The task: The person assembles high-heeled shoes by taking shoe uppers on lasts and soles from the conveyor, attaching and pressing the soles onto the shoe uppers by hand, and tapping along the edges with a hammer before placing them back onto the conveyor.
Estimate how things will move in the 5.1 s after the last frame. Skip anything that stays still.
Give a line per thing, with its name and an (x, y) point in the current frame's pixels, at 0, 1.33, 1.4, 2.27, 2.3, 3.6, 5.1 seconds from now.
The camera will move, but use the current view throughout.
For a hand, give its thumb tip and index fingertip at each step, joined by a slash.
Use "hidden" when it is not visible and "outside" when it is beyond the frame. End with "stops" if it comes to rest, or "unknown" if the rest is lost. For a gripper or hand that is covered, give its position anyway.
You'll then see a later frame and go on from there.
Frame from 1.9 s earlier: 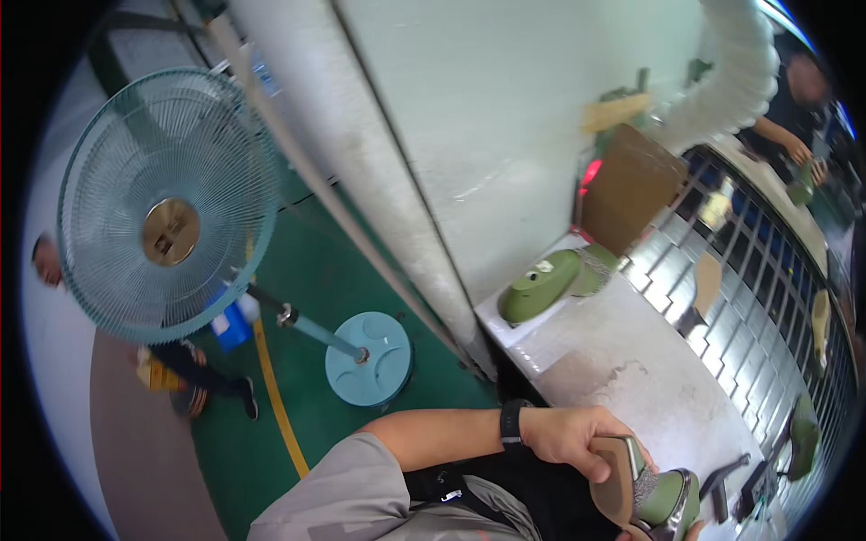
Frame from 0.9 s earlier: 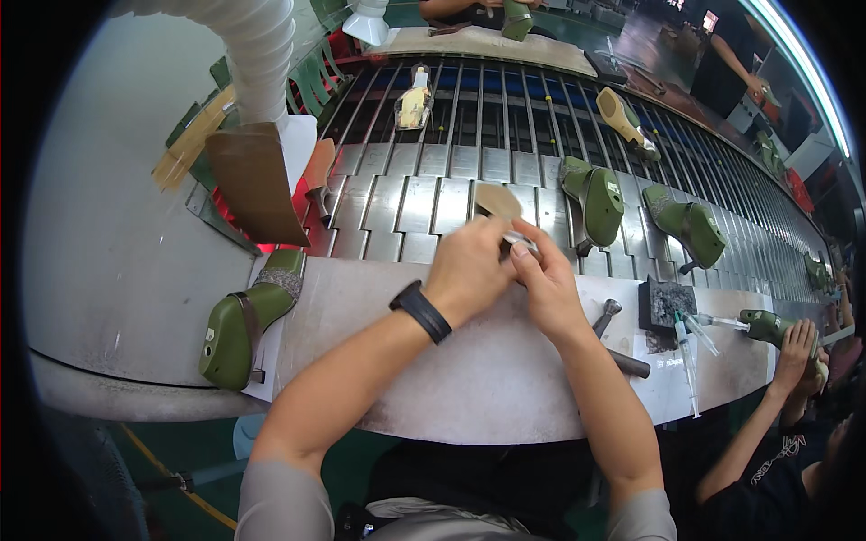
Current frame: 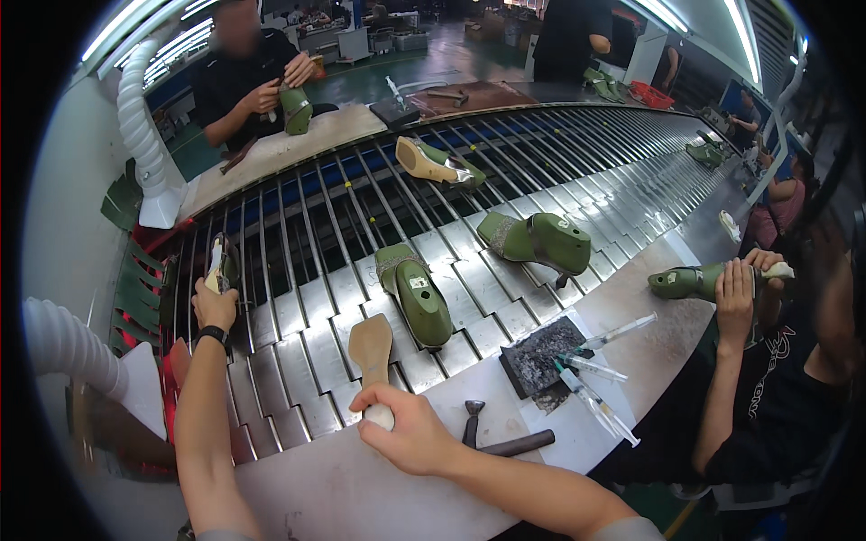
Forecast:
strappy shoe upper on green last: (219, 266) outside outside outside outside outside outside
tan sole with metallic heel: (372, 362) (395, 454) stops
left hand: (231, 291)/(199, 274) outside outside outside outside outside outside/(203, 506)
right hand: (360, 425)/(356, 407) outside outside outside outside outside/(539, 537) (390, 492)/(386, 477)

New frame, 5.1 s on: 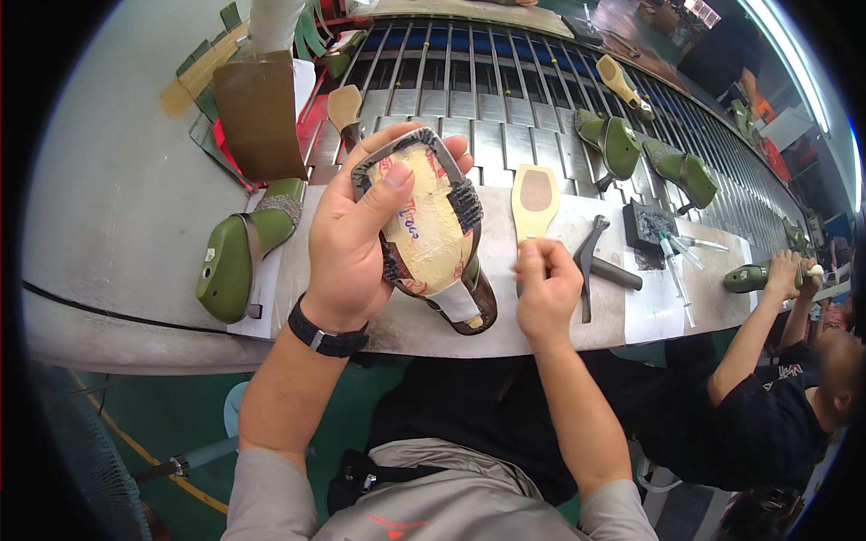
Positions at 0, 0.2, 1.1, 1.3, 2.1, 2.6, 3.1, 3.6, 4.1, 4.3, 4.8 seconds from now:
strappy shoe upper on green last: (426, 230) (422, 228) (508, 266) (508, 279) (518, 301) (508, 328) (522, 283) (493, 281) (429, 333) (420, 323) (413, 298)
tan sole with metallic heel: (533, 216) (530, 222) (528, 350) (520, 351) (519, 366) (556, 334) (585, 279) (546, 319) (412, 388) (395, 373) (368, 335)
left hand: (401, 159)/(425, 119) (393, 158)/(412, 116) (489, 235)/(558, 218) (483, 341)/(549, 230) (524, 315)/(561, 261) (541, 248)/(585, 222) (560, 186)/(587, 162) (494, 259)/(544, 203) (380, 334)/(355, 320) (357, 303)/(344, 296) (347, 270)/(333, 245)
right hand: (527, 242)/(520, 236) (531, 258)/(537, 249) (539, 361)/(491, 353) (514, 377)/(484, 367) (518, 388)/(488, 379) (571, 338)/(534, 320) (604, 250)/(558, 258) (606, 309)/(549, 293) (424, 410)/(435, 404) (408, 399)/(422, 389) (408, 358)/(429, 355)

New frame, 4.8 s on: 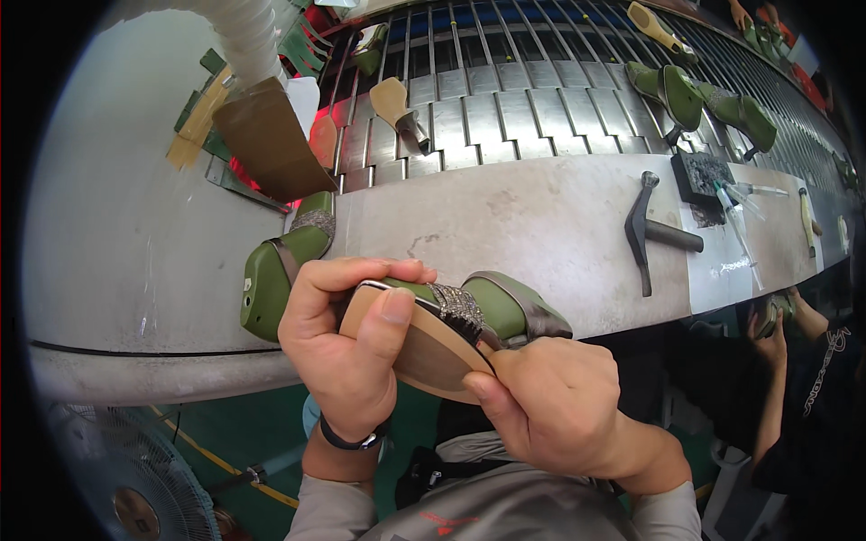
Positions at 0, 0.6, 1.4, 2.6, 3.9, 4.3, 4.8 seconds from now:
strappy shoe upper on green last: (474, 308) (484, 303) (534, 235) (513, 289) (492, 287) (497, 300) (493, 303)
tan sole with metallic heel: (430, 352) (441, 353) (570, 280) (545, 309) (529, 283) (539, 293) (535, 297)
left hand: (396, 290)/(378, 265) (381, 275)/(379, 254) (494, 307)/(495, 278) (544, 226)/(558, 199) (519, 168)/(526, 179) stops
right hand: (475, 370)/(496, 365) (476, 360)/(502, 362) (526, 315)/(541, 301) (562, 311)/(575, 220) (544, 216)/(535, 184) (509, 235)/(527, 200) (515, 241)/(515, 235)

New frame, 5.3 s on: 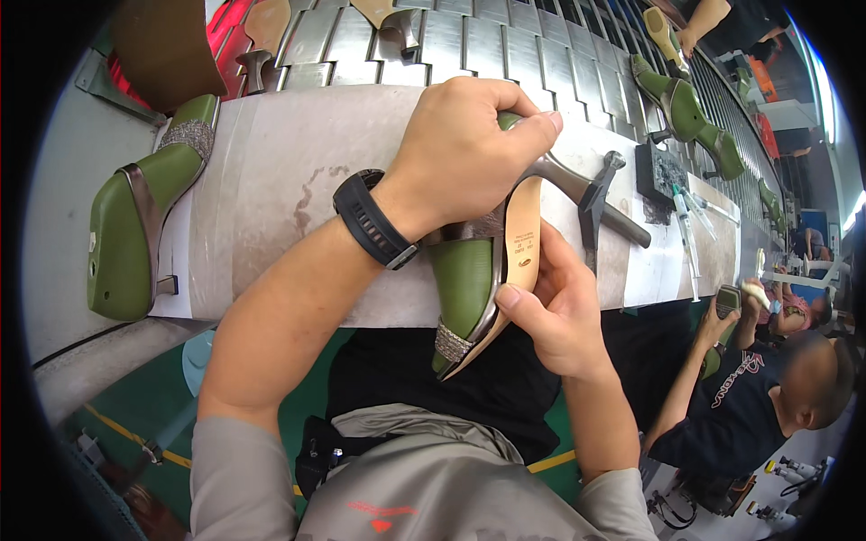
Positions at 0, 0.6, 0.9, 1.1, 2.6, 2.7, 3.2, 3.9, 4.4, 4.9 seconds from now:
strappy shoe upper on green last: (467, 264) (456, 236) (458, 241) (455, 238) (482, 231) (495, 228) (484, 229) (481, 210) (486, 216) (498, 228)
tan sole with metallic heel: (520, 257) (454, 280) (446, 294) (446, 291) (492, 280) (502, 273) (513, 251) (511, 244) (524, 212) (532, 196)
dark cobbler's hammer: (601, 207) (601, 207) (601, 207) (601, 207) (601, 207) (603, 214) (569, 291) (574, 284) (581, 289) (589, 282)
left hand: (550, 121)/(528, 129) (440, 329)/(393, 203) (445, 344)/(429, 247) (448, 343)/(428, 246) (482, 331)/(456, 249) (490, 287)/(468, 230) (485, 266)/(487, 174) (507, 221)/(500, 165) (501, 232)/(500, 163) (508, 265)/(517, 150)
right hand: (498, 278)/(513, 196) (501, 275)/(525, 187) (485, 284)/(508, 219) (490, 275)/(509, 214) (586, 207)/(616, 159) (611, 217)/(619, 180) (564, 266)/(578, 228) (584, 261)/(561, 234) (574, 279)/(568, 235) (564, 282)/(567, 231)

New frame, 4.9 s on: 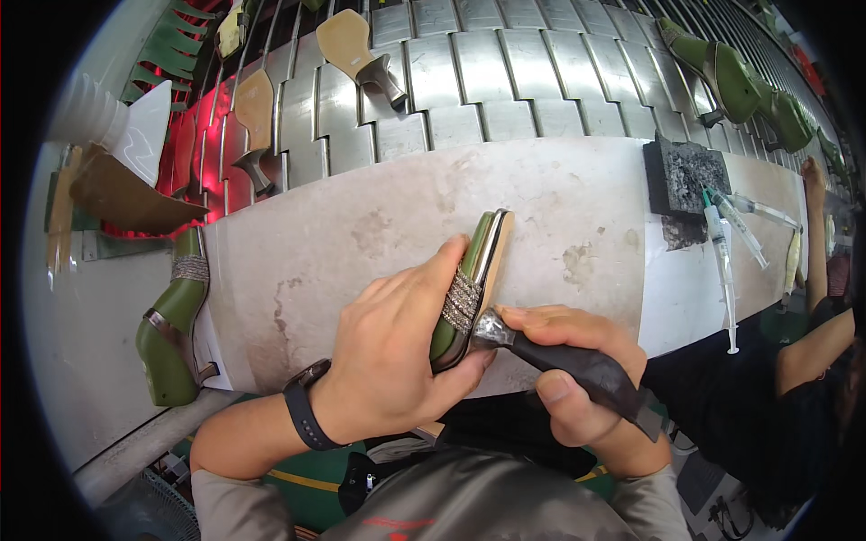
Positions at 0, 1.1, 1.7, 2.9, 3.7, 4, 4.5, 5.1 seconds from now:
strappy shoe upper on green last: (452, 325) (455, 312) (435, 323) (395, 334) (340, 497) (287, 466) (291, 487) (335, 353)
tan sole with metallic heel: (492, 277) (488, 263) (456, 334) (400, 385) (377, 512) (429, 520) (319, 487) (373, 342)
dark cobbler's hammer: (571, 365) (570, 323) (469, 455) (435, 475) outside outside outside (463, 457)
left hand: (477, 351)/(461, 233) (463, 349)/(449, 235) (450, 360)/(431, 240) (378, 347)/(383, 286) (433, 513)/(329, 517) (457, 496)/outside outside (417, 419)/(349, 418)
right hand: (518, 385)/(523, 328) (522, 310)/(516, 258) (433, 433)/(450, 390) (405, 442)/(397, 418) outside outside outside (463, 459)/(446, 417)

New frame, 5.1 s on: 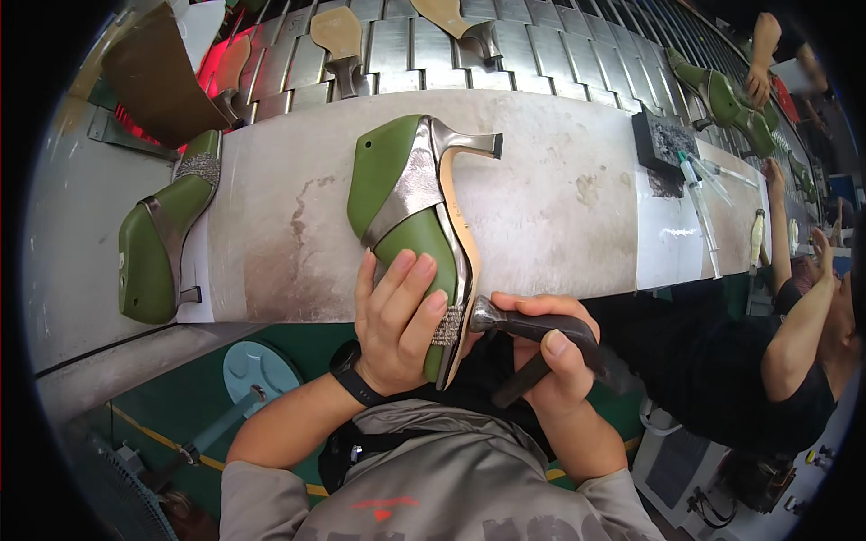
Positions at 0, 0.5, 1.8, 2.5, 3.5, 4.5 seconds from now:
strappy shoe upper on green last: (413, 230) (412, 226) (406, 218) (425, 221) (432, 245) (434, 232)
tan sole with metallic heel: (460, 216) (466, 211) (457, 203) (474, 203) (497, 258) (488, 228)
dark cobbler's hammer: (548, 331) (553, 381) (560, 357) (569, 352) (527, 167) (551, 176)
left hand: (474, 323)/(436, 286) (455, 312)/(452, 292) (453, 299)/(450, 277) (469, 319)/(469, 293) (473, 355)/(473, 329) (472, 339)/(469, 318)
right hand: (549, 333)/(522, 299) (492, 384)/(491, 338) (509, 366)/(537, 305) (507, 357)/(526, 309) (502, 177)/(501, 162) (530, 185)/(537, 179)

